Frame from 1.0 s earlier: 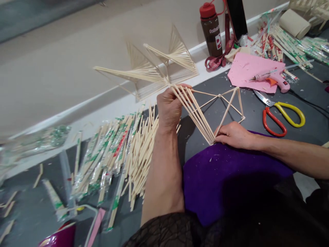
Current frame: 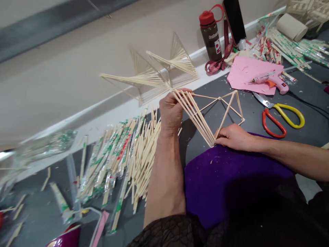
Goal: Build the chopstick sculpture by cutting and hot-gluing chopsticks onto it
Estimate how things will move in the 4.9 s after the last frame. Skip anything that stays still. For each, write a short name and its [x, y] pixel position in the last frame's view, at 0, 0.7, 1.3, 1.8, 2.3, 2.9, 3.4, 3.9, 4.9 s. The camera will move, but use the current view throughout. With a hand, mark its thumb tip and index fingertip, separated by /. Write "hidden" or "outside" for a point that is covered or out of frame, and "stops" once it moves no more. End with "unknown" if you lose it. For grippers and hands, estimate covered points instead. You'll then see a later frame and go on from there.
right hand: [216, 141]/[215, 143] [215, 141]/[214, 142] [216, 141]/[214, 142] [216, 141]/[215, 142] [217, 142]/[216, 142] [217, 141]/[216, 142] [217, 141]/[216, 142] [217, 141]/[216, 142] [218, 132]/[224, 142]

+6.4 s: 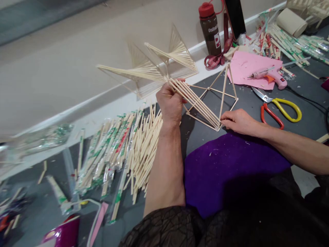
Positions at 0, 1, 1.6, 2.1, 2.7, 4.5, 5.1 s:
pink hot glue gun: [271, 73] [271, 73] [270, 71] [289, 38] [255, 110] [253, 120] [250, 121]
left hand: [183, 84]/[183, 82] [185, 89]/[184, 78] [186, 87]/[185, 79] [185, 88]/[184, 79] [185, 85]/[184, 80] [178, 107]/[173, 103] [212, 114]/[209, 114]
right hand: [223, 122]/[220, 125] [286, 91]/[286, 97] [276, 77]/[276, 79] [286, 59]/[288, 52] [254, 128]/[249, 124] [250, 133]/[249, 141] [249, 134]/[247, 139]

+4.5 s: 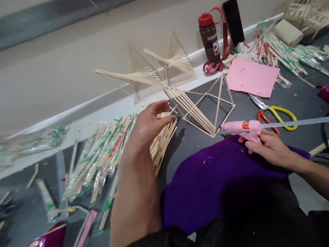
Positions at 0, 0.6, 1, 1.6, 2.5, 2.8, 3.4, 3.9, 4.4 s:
pink hot glue gun: [248, 130] [245, 130] [243, 131] [242, 133] [237, 136] [238, 138] stops
left hand: [174, 114]/[169, 109] [208, 121]/[205, 121] [211, 120]/[211, 121] stops
right hand: [246, 143]/[245, 149] [245, 144]/[243, 148] [244, 144]/[243, 148] [244, 145]/[240, 146] [239, 147]/[235, 139] [239, 147]/[235, 131] [240, 146]/[233, 136] [240, 147]/[233, 135] [240, 147]/[235, 134]

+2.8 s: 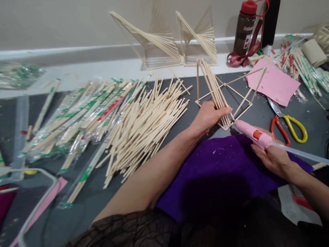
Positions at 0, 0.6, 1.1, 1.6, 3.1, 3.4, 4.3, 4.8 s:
pink hot glue gun: [257, 136] [256, 137] [255, 137] [255, 138] [291, 91] [288, 94] stops
right hand: [251, 146]/[249, 130] [252, 145]/[246, 134] [252, 146]/[247, 133] [252, 146]/[249, 133] [294, 98]/[293, 100] [267, 114]/[260, 113] [230, 124]/[228, 125] [230, 124]/[229, 126]

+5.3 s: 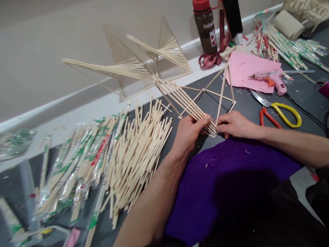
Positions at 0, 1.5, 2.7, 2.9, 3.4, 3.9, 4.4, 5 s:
left hand: [212, 118]/[210, 118] [211, 118]/[209, 121] [211, 118]/[208, 120] [211, 119]/[208, 120] [211, 118]/[208, 120] [205, 121]/[202, 121] [169, 99]/[155, 77] [176, 93]/[170, 85]

